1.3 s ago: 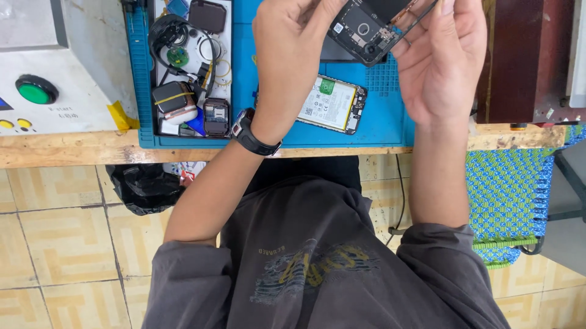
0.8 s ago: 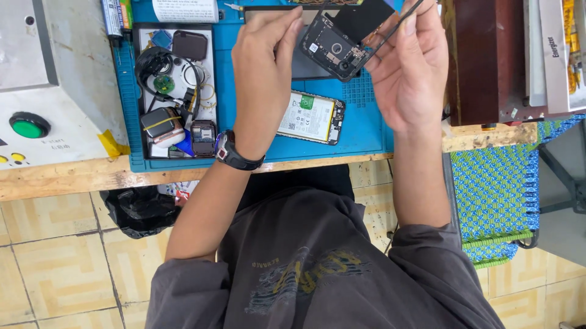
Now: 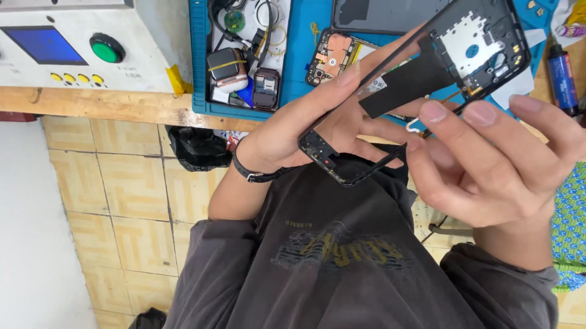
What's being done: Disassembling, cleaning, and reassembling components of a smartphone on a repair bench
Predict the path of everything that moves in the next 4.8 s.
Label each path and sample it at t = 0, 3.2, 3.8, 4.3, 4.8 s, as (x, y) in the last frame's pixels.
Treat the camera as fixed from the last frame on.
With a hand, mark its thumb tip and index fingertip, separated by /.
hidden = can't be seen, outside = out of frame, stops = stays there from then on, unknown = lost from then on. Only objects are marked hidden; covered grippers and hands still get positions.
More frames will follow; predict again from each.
black phone mid-frame: (417, 87) (315, 78) (353, 83) (346, 97) (336, 74)
left hand: (352, 70)/(418, 42) (279, 113)/(342, 63) (278, 139)/(324, 50) (290, 141)/(314, 46) (274, 129)/(316, 47)

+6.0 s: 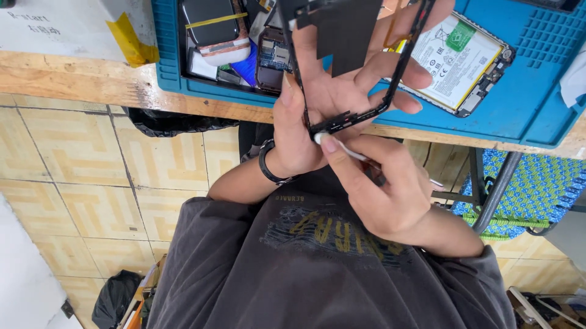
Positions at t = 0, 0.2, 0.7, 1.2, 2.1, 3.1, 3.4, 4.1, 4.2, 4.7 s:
black phone mid-frame: (353, 37) (349, 38) (355, 32) (352, 39) (352, 41) (328, 21) (378, 30) (378, 55) (402, 110) (507, 216)
white cotton swab: (355, 155) (387, 142) (366, 146) (398, 151) (377, 131) (477, 151) hidden hidden hidden hidden
left hand: (289, 80)/(316, 30) (290, 73)/(310, 13) (294, 71)/(313, 1) (298, 70)/(310, 3) (299, 107)/(397, 55) (284, 82)/(297, 35) (326, 82)/(357, 9) (314, 75)/(397, 13) (330, 110)/(428, 64) (438, 172)/(508, 208)
right hand: (338, 138)/(355, 138) (360, 127)/(379, 133) (345, 135)/(365, 136) (369, 135)/(383, 138) (377, 128)/(381, 125) (481, 161)/(490, 147) unknown

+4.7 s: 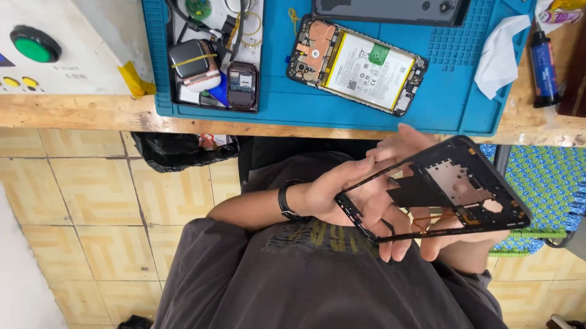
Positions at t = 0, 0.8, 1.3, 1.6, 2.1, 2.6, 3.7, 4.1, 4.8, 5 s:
black phone mid-frame: (432, 194) (491, 141) (464, 135) (439, 124) (374, 150) (351, 140) (345, 109) (346, 106) stops
left hand: (370, 163)/(435, 189) (374, 105)/(413, 76) (370, 98)/(400, 63) (348, 83)/(406, 48) (311, 155)/(323, 149) (301, 145)/(308, 150) (314, 108)/(327, 101) (316, 108)/(328, 102) (312, 109)/(322, 103) (312, 109)/(321, 102)
right hand: (371, 243)/(363, 136) (454, 194)/(502, 89) (419, 173)/(497, 83) (401, 163)/(464, 75) (382, 212)/(387, 134) (355, 149)/(341, 116) (349, 95)/(355, 68) (348, 87)/(347, 79) (352, 97)/(344, 84) (354, 103)/(358, 79)

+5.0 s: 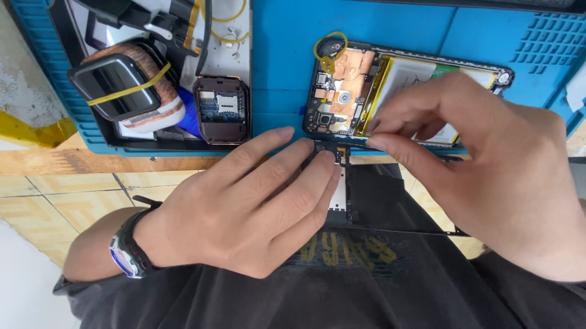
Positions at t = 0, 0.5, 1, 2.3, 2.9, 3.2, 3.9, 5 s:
left hand: (327, 203)/(336, 173) (335, 186)/(342, 150) (344, 177)/(352, 133) (341, 190)/(349, 131) (353, 181)/(352, 132) (348, 183)/(344, 135) (340, 189)/(339, 137) (337, 188)/(339, 139)
right hand: (379, 150)/(389, 116) (368, 137)/(407, 103) (372, 135)/(402, 102) (368, 145)/(402, 100) (375, 152)/(389, 118) (388, 145)/(367, 136) (385, 142)/(358, 132) (385, 147)/(359, 132)

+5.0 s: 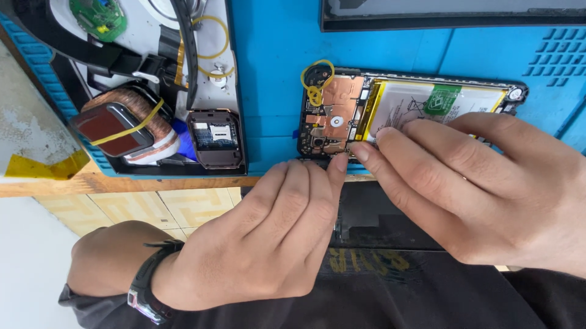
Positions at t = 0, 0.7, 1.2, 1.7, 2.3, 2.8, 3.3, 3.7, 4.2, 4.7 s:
black phone mid-frame: (371, 210) (365, 218) (369, 223) (372, 226) (368, 231) (374, 247) (376, 241) (371, 242) (370, 241) (378, 245)
left hand: (333, 214)/(338, 155) (311, 217)/(322, 180) (306, 216)/(321, 180) (309, 211)/(321, 184) (311, 215)/(318, 191) (304, 219)/(317, 207) (294, 214)/(320, 213) (306, 209)/(318, 204) (306, 216)/(318, 204) (301, 246)/(315, 232)
right hand: (392, 162)/(363, 145) (389, 151)/(360, 146) (389, 153)/(361, 146) (401, 161)/(364, 148) (399, 156)/(367, 149) (288, 124)/(312, 98) unknown

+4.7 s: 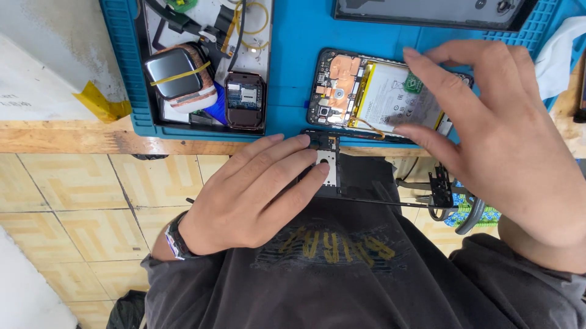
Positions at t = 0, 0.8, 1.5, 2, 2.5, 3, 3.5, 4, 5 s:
black phone mid-frame: (371, 172) (378, 172) (379, 176) (378, 183) (382, 180) (379, 203) (367, 226) (344, 228) (328, 238)
phone screen assembly with battery: (389, 96) (396, 119) (392, 148) (386, 157) (391, 156) (386, 172) (373, 190) (369, 211) (348, 234)
left hand: (312, 177)/(324, 167) (321, 177)/(326, 167) (330, 199)/(305, 152) (324, 192)/(286, 120) (333, 191)/(303, 128) (337, 207)/(306, 149) (322, 232)/(291, 154) (333, 254)/(316, 186) (343, 303)/(321, 194)
right hand: (403, 132)/(408, 58) (416, 136)/(415, 92) (417, 164)/(395, 134) (413, 181)/(375, 143) (421, 177)/(386, 143) (408, 204)/(374, 172) (391, 224)/(367, 195) (370, 240)/(364, 220) (365, 267)/(361, 247)

